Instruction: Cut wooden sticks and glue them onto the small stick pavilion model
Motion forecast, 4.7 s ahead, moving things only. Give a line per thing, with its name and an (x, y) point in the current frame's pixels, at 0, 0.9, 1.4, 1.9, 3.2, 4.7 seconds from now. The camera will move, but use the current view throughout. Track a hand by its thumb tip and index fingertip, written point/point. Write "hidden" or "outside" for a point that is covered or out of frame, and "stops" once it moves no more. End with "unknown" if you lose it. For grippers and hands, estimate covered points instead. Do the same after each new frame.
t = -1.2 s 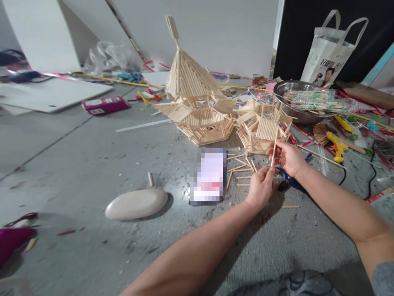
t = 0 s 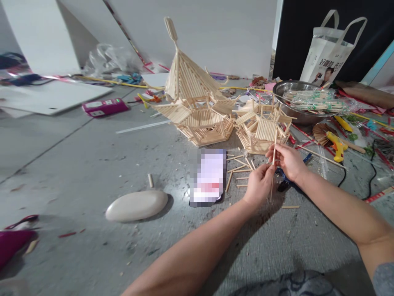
blue pipe cutter: (286, 181) (286, 181) (286, 181) (293, 177) (310, 150) (284, 162)
long wooden stick: (273, 167) (281, 162) (275, 156) (269, 150) (274, 158) (266, 163)
left hand: (276, 166)/(277, 174) (283, 163)/(280, 176) (277, 158)/(277, 169) (270, 153)/(270, 165) (277, 162)/(276, 175) (271, 159)/(269, 176)
right hand: (275, 146)/(271, 149) (282, 166)/(273, 167) (297, 164)/(301, 163) (301, 189)/(305, 189) (308, 182)/(285, 154) (292, 177)/(284, 160)

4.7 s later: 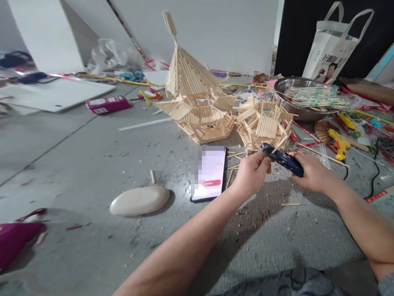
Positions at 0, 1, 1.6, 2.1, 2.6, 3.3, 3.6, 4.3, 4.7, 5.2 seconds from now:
blue pipe cutter: (285, 160) (294, 186) (292, 183) (310, 166) (314, 155) (312, 158) (304, 164) (310, 176) stops
long wooden stick: (266, 160) (274, 174) (272, 173) (274, 177) (276, 182) stops
short wooden stick piece: hidden hidden hidden (292, 159) (292, 159) (285, 150) (281, 146) (276, 141) (276, 140) (276, 138)
left hand: (271, 157)/(269, 174) (274, 178)/(273, 185) (272, 177)/(271, 184) (256, 166)/(258, 168) (269, 166)/(270, 164) (290, 164)/(292, 164) (282, 150)/(282, 159) (280, 141)/(278, 149) stops
right hand: (293, 175)/(285, 158) (298, 198)/(300, 203) (295, 196)/(299, 199) (310, 177)/(311, 175) (313, 165)/(314, 159) (314, 168)/(320, 164) (301, 174)/(312, 159) (282, 143)/(273, 140) (281, 141)/(274, 137) (281, 139)/(275, 136)

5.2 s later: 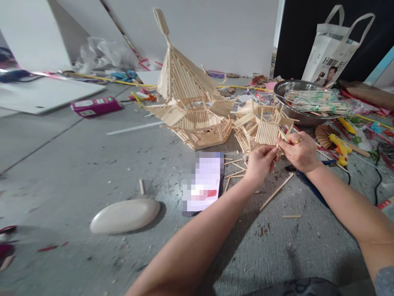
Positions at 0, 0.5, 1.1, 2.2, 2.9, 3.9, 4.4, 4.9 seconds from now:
blue pipe cutter: (313, 187) (313, 187) (313, 187) (313, 187) (313, 187) (306, 166) (320, 166) (304, 162)
short wooden stick piece: (277, 144) (277, 143) (277, 143) (299, 164) (289, 175) (281, 170) (282, 168) (277, 166)
left hand: (279, 148)/(278, 154) (277, 148)/(277, 153) (280, 150)/(278, 152) (295, 172)/(294, 170) (287, 180)/(287, 185) (282, 175)/(278, 181) (283, 175)/(279, 179) (280, 173)/(275, 180)
right hand: (282, 145)/(275, 142) (280, 144)/(273, 140) (280, 143)/(275, 140) (297, 166)/(297, 167) (290, 173)/(289, 172) (310, 179)/(314, 179) (334, 189)/(334, 187) (301, 183)/(294, 168)

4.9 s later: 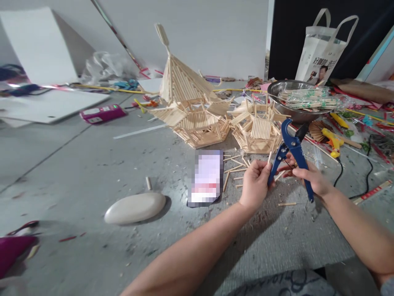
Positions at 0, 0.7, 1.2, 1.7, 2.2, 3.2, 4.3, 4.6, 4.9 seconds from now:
blue pipe cutter: (293, 152) (290, 154) (282, 163) stops
right hand: (292, 172)/(286, 159) (287, 171)/(291, 153) (283, 178)/(283, 158) (284, 178)/(282, 159) (286, 179)/(284, 171) (285, 182)/(281, 160) (285, 182)/(283, 168) (286, 182)/(286, 175) (284, 182)/(285, 181)

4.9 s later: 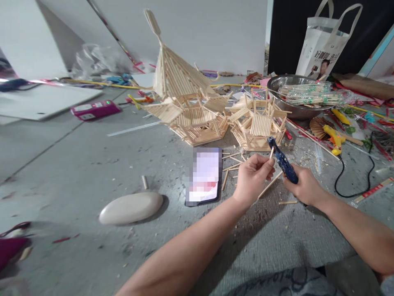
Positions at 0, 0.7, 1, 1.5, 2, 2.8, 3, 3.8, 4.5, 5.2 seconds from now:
blue pipe cutter: (284, 162) (283, 162) (282, 162) (310, 145) (310, 146) (299, 148) (295, 153) (299, 166) stops
short wooden stick piece: (272, 154) (272, 154) (271, 156) (276, 159) (271, 146) (270, 135) (270, 135) (272, 135) (271, 133) (272, 132)
left hand: (275, 160)/(270, 166) (275, 160)/(269, 168) (277, 162)/(269, 170) (280, 164)/(273, 172) (274, 153)/(272, 156) (270, 140)/(269, 146) (270, 139)/(268, 146) (273, 136)/(270, 144) (275, 134)/(270, 144) (274, 139)/(271, 143)
right hand: (284, 180)/(285, 179) (284, 181)/(282, 171) (286, 180)/(284, 168) (299, 160)/(299, 160) (303, 158)/(303, 152) (299, 163)/(299, 157) (297, 166)/(301, 159) (297, 179)/(300, 157) (277, 137)/(270, 133) (275, 133)/(270, 131)

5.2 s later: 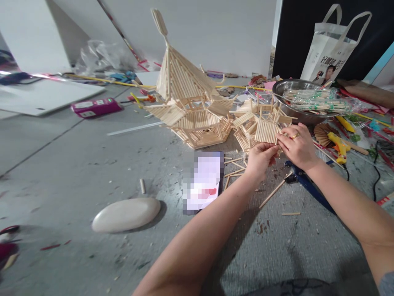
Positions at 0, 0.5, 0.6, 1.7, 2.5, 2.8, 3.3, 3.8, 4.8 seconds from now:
right hand: (280, 140)/(275, 137) (280, 140)/(274, 137) (279, 140)/(275, 137) (290, 141)/(277, 133) stops

